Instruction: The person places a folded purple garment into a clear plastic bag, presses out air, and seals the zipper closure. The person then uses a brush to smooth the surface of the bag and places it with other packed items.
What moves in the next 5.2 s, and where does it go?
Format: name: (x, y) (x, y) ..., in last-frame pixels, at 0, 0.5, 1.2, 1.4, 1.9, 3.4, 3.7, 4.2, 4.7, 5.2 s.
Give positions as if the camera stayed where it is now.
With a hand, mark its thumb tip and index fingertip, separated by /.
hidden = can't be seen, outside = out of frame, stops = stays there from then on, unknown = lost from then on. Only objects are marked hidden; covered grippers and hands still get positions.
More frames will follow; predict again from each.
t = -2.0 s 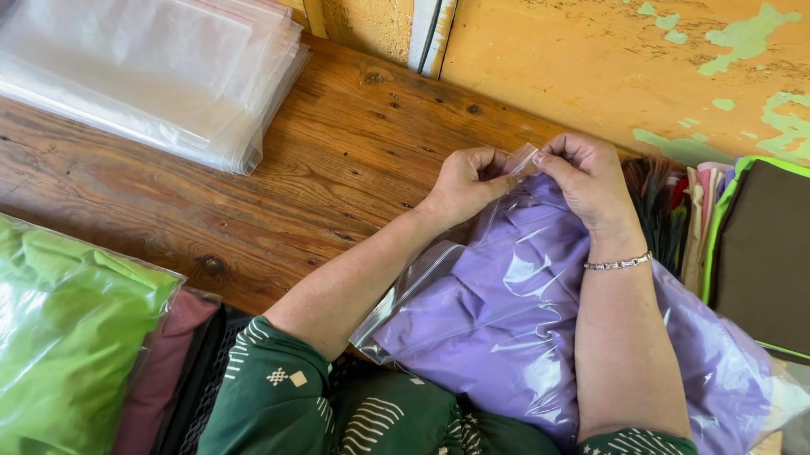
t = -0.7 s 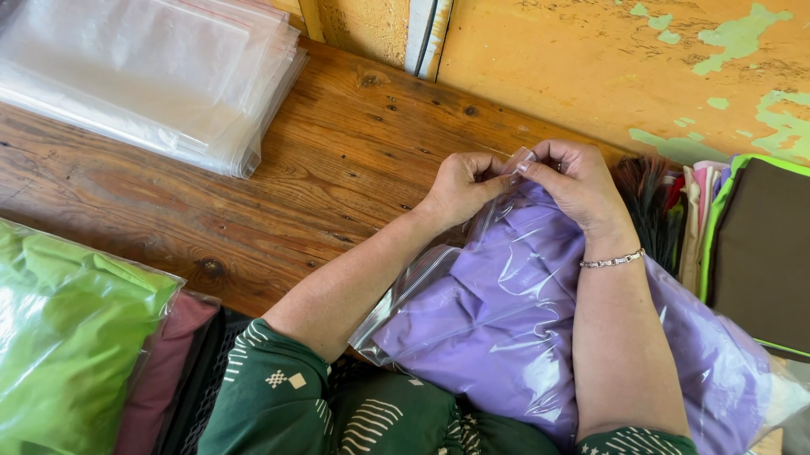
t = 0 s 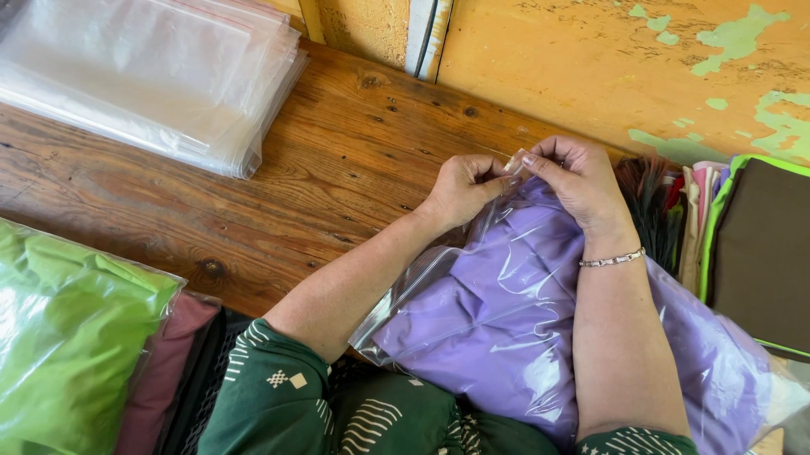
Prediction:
left hand: (514, 181)/(513, 179) (515, 179)/(515, 179) (507, 181)/(506, 181) (507, 180)/(507, 180) (500, 192)/(495, 189) stops
right hand: (519, 158)/(522, 157) (509, 163)/(513, 163) (511, 167)/(516, 162) (511, 163)/(516, 162) (513, 165)/(517, 152) (502, 174)/(505, 166) (502, 177)/(505, 169) (503, 173)/(506, 164) stops

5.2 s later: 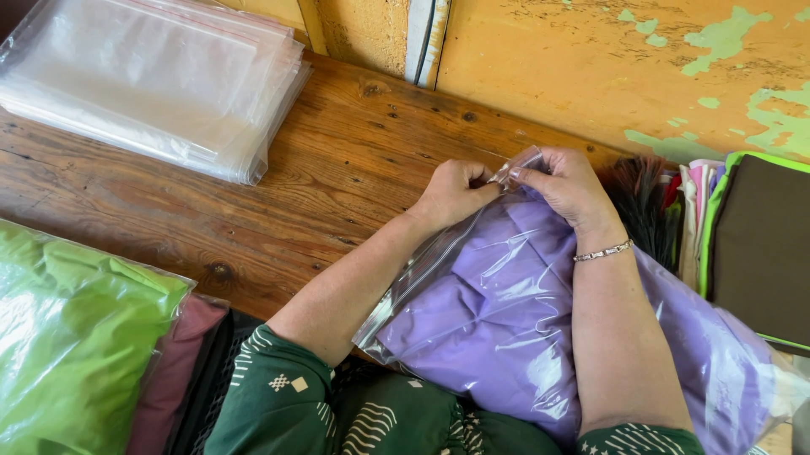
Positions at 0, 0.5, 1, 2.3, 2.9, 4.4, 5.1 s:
left hand: (498, 188)/(496, 188) (500, 190)/(493, 195) (501, 200)/(479, 211) (493, 236)/(466, 235) (488, 236)/(464, 238) (514, 213)/(492, 210) (506, 202)/(487, 211)
right hand: (506, 173)/(508, 164) (505, 174)/(506, 165) (522, 169)/(525, 160) (536, 161)/(541, 157) (536, 158)/(542, 156) (533, 165)/(537, 160) (524, 162)/(528, 155)

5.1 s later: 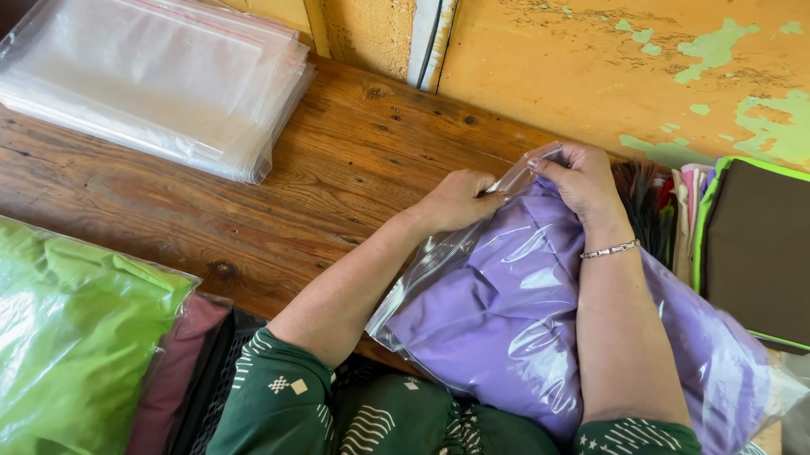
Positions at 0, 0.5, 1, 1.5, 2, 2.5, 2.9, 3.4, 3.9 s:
left hand: (508, 203)/(489, 212) (520, 201)/(502, 194) (512, 198)/(509, 194) (507, 192)/(505, 193) (510, 194)/(505, 195) (508, 195)/(505, 195) (511, 193)/(507, 193) (511, 198)/(504, 196) (506, 206)/(503, 204)
right hand: (525, 164)/(529, 158) (520, 169)/(522, 161) (511, 175)/(514, 167) (509, 179)/(512, 169) (510, 181)/(513, 171) (506, 182)/(509, 172) (512, 178)/(515, 169) stops

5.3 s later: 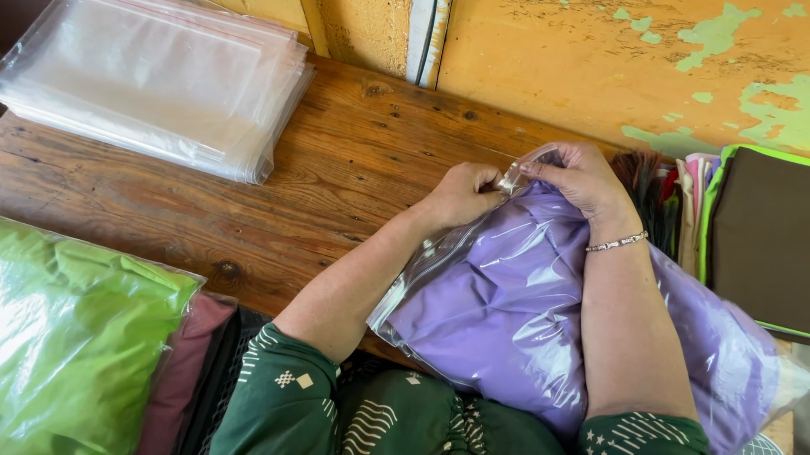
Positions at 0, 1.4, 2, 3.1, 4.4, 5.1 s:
left hand: (504, 200)/(503, 198) (507, 200)/(495, 207) (504, 210)/(494, 214) (505, 188)/(497, 195) (521, 187)/(501, 193) (515, 192)/(507, 202)
right hand: (516, 172)/(520, 164) (527, 160)/(532, 153) (534, 159)/(540, 154) (503, 173)/(503, 165) (508, 153)/(506, 166) (507, 150)/(509, 163)

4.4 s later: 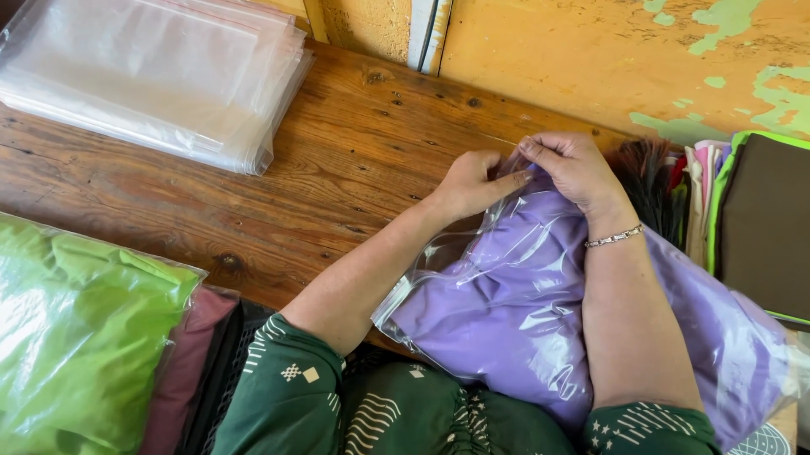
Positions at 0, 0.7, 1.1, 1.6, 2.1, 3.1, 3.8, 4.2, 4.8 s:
clear zip bag with purple garment: (585, 313) (584, 312) (586, 310) (588, 311) (587, 309) (589, 308) (591, 306) (585, 296) (572, 308)
left hand: (527, 176)/(506, 183) (521, 182)/(512, 191) (522, 192)/(504, 203) (523, 187)/(511, 186) (506, 207)/(492, 207) (497, 200)/(486, 203) (496, 202)/(484, 209) (486, 189)/(480, 202) (475, 183)/(481, 192)
right hand: (514, 141)/(512, 155) (513, 139)/(515, 152) (531, 132)/(532, 144) (542, 131)/(544, 144) (546, 129)/(548, 145) (552, 123)/(554, 138) (569, 117)/(568, 126) (638, 102)/(636, 90) (602, 311)/(641, 259)

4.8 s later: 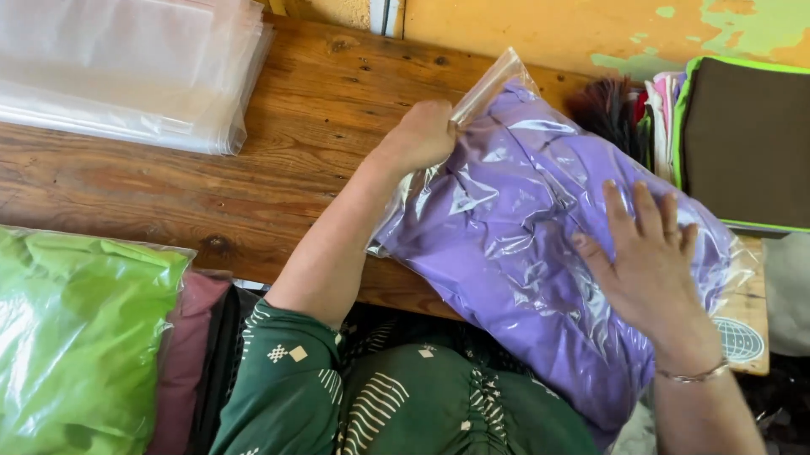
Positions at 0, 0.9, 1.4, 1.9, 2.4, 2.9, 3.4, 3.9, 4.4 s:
clear zip bag with purple garment: (557, 238) (533, 197) (523, 200) (521, 199) (515, 214) (512, 220) (518, 211) (510, 207) (515, 205)
left hand: (450, 132)/(458, 141) (403, 113)/(398, 128) (373, 158)/(374, 134) (390, 160)/(390, 153) (369, 159)/(365, 174) (372, 153)/(368, 168) (373, 157)/(366, 173) (383, 158)/(381, 161) (380, 161)/(379, 163)
right hand: (585, 233)/(615, 181) (648, 190)/(711, 136) (527, 230)/(560, 179) (528, 230)/(558, 182) (446, 308)/(469, 238) (450, 316)/(465, 246) (421, 158)/(402, 140) (388, 142)/(386, 140) (393, 144)/(399, 143)

